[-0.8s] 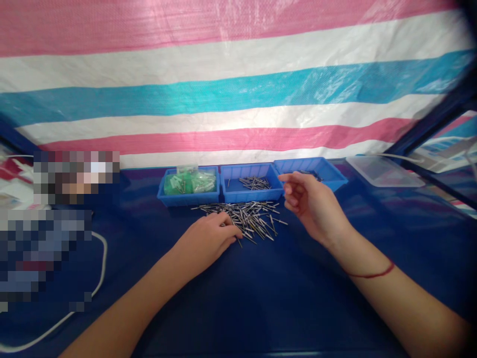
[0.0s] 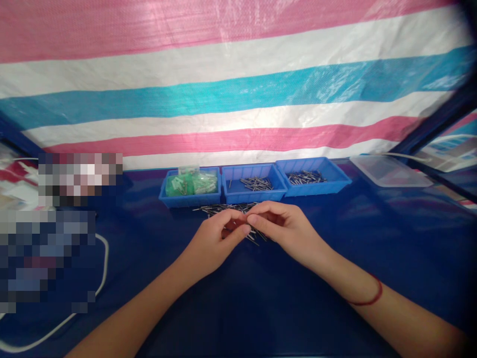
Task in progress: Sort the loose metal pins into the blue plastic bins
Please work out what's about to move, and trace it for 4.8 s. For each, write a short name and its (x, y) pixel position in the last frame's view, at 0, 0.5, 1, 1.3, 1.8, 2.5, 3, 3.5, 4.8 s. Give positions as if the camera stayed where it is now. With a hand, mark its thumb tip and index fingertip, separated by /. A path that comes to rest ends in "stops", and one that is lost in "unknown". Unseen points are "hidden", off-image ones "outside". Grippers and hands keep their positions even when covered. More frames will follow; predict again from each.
thin metal pin: (245, 221) (245, 222) (236, 218) (237, 220) (256, 191) hidden hidden hidden hidden
left hand: (249, 226)/(250, 225) (253, 230)/(252, 229) (245, 223)/(239, 220) (245, 224)/(238, 222) (246, 227)/(240, 216) (241, 234)/(239, 235) (236, 219)/(238, 220) (249, 225)/(251, 225) (243, 221)/(240, 220)
right hand: (248, 220)/(245, 222) (249, 220)/(248, 224) (249, 222)/(248, 222) (245, 227)/(242, 229) (258, 205)/(252, 206) (268, 194)/(262, 200) (249, 220)/(246, 224) (248, 220)/(248, 223) (251, 215)/(251, 225)

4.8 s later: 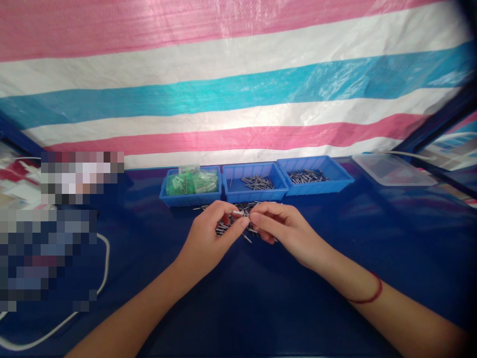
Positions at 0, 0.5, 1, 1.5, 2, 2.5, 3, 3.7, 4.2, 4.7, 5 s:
thin metal pin: hidden hidden (244, 218) (246, 219) (243, 218) (244, 213) (272, 192) hidden hidden hidden hidden
thin metal pin: hidden hidden hidden hidden hidden hidden hidden hidden (239, 214) (239, 223) (243, 223)
left hand: (243, 221)/(240, 220) (245, 240)/(246, 238) (243, 221)/(243, 220) (244, 222)/(244, 216) (243, 215)/(241, 215) (239, 215)/(239, 213) (246, 226)/(246, 223) (231, 233)/(233, 232) (236, 220)/(242, 211) (239, 214)/(238, 202) (242, 219)/(242, 214)
right hand: (251, 215)/(251, 225) (299, 173)/(288, 178) (250, 220)/(247, 221) (249, 221)/(251, 228) (243, 227)/(245, 237) (247, 219)/(248, 219) (275, 192)/(278, 202) (277, 192)/(272, 184) (255, 218)/(250, 216) (240, 232)/(237, 238) (241, 231)/(239, 236)

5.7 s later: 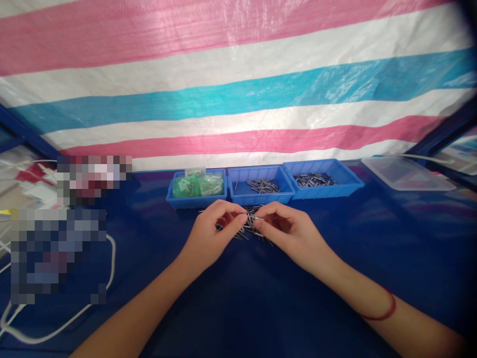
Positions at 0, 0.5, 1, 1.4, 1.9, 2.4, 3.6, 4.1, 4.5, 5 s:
thin metal pin: (252, 217) (282, 191) hidden hidden hidden hidden hidden hidden hidden hidden
thin metal pin: hidden hidden hidden hidden (249, 217) (254, 223) (323, 163) hidden hidden hidden
left hand: (244, 219)/(246, 217) (249, 228)/(250, 222) (243, 234)/(246, 234) (244, 225)/(247, 226) (244, 220)/(247, 220) (254, 226)/(258, 227) (246, 236)/(248, 226) (245, 231)/(244, 232) (250, 227)/(253, 226) (248, 222)/(249, 206)
right hand: (255, 223)/(255, 222) (287, 194)/(286, 201) (310, 179)/(311, 171) (280, 203)/(274, 197) (257, 221)/(252, 222) (257, 223)/(257, 225) (318, 167)/(310, 170) (280, 192)/(273, 198) (258, 220)/(256, 221) (253, 227)/(251, 236)

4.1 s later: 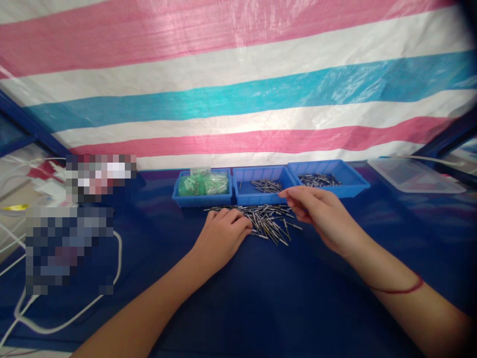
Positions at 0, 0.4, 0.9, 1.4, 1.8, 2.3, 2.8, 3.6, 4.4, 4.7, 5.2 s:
thin metal pin: hidden (260, 219) (257, 220) (256, 220) (256, 224) (263, 213) (306, 176) hidden hidden hidden hidden
left hand: (250, 229)/(249, 230) (256, 224)/(259, 223) (254, 220)/(255, 204) (254, 216)/(253, 216) (255, 218)/(255, 217) (256, 220)/(256, 217) (258, 229)/(261, 222) (255, 233)/(253, 231) (254, 236)/(252, 234) (255, 232)/(253, 230) (250, 217)/(251, 218)
right hand: (287, 191)/(279, 197) (265, 218)/(262, 219) (259, 224)/(257, 233) (258, 226)/(256, 234) (256, 228)/(255, 238) (264, 219)/(266, 219) (312, 176)/(312, 180) (287, 198)/(284, 196) (275, 211)/(271, 210) (271, 217)/(268, 218) (260, 229)/(255, 230)

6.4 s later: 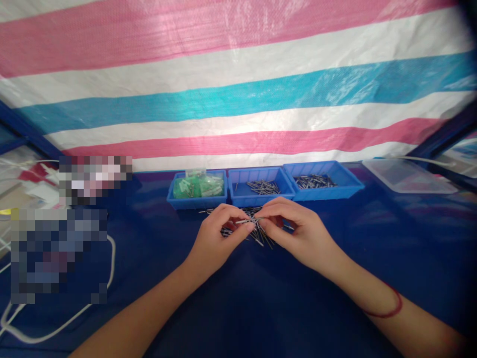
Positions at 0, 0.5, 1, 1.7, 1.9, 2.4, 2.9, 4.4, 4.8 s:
thin metal pin: (247, 221) (306, 165) hidden hidden hidden hidden hidden hidden hidden
left hand: (251, 226)/(249, 224) (252, 234)/(253, 224) (244, 232)/(243, 232) (242, 217)/(245, 215) (239, 215)/(242, 212) (255, 230)/(257, 224) (255, 229)/(255, 226) (247, 224)/(249, 225) (256, 231)/(257, 230)
right hand: (264, 222)/(255, 222) (305, 178)/(298, 180) (304, 181)/(298, 184) (255, 225)/(251, 228) (254, 224)/(251, 223) (262, 218)/(264, 222) (260, 226)/(254, 225) (258, 226)/(254, 222) (255, 223)/(252, 224)

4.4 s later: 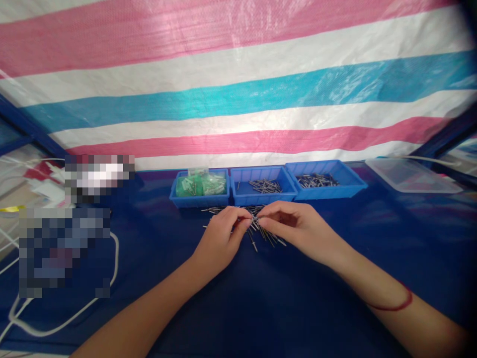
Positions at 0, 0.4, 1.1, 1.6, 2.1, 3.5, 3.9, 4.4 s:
thin metal pin: hidden hidden hidden hidden (246, 220) (256, 202) (309, 179) hidden
left hand: (249, 222)/(252, 223) (258, 228)/(260, 228) (254, 225)/(252, 224) (249, 232)/(249, 221) (247, 223)/(248, 222) (251, 220)/(250, 213) (254, 225)/(258, 224) (258, 248)/(263, 250)
right hand: (261, 223)/(257, 220) (258, 221)/(255, 222) (264, 222)/(255, 225) (312, 175)/(304, 176) (269, 212)/(264, 211) (272, 208)/(265, 211) (315, 174)/(315, 177) (291, 191)/(287, 192)

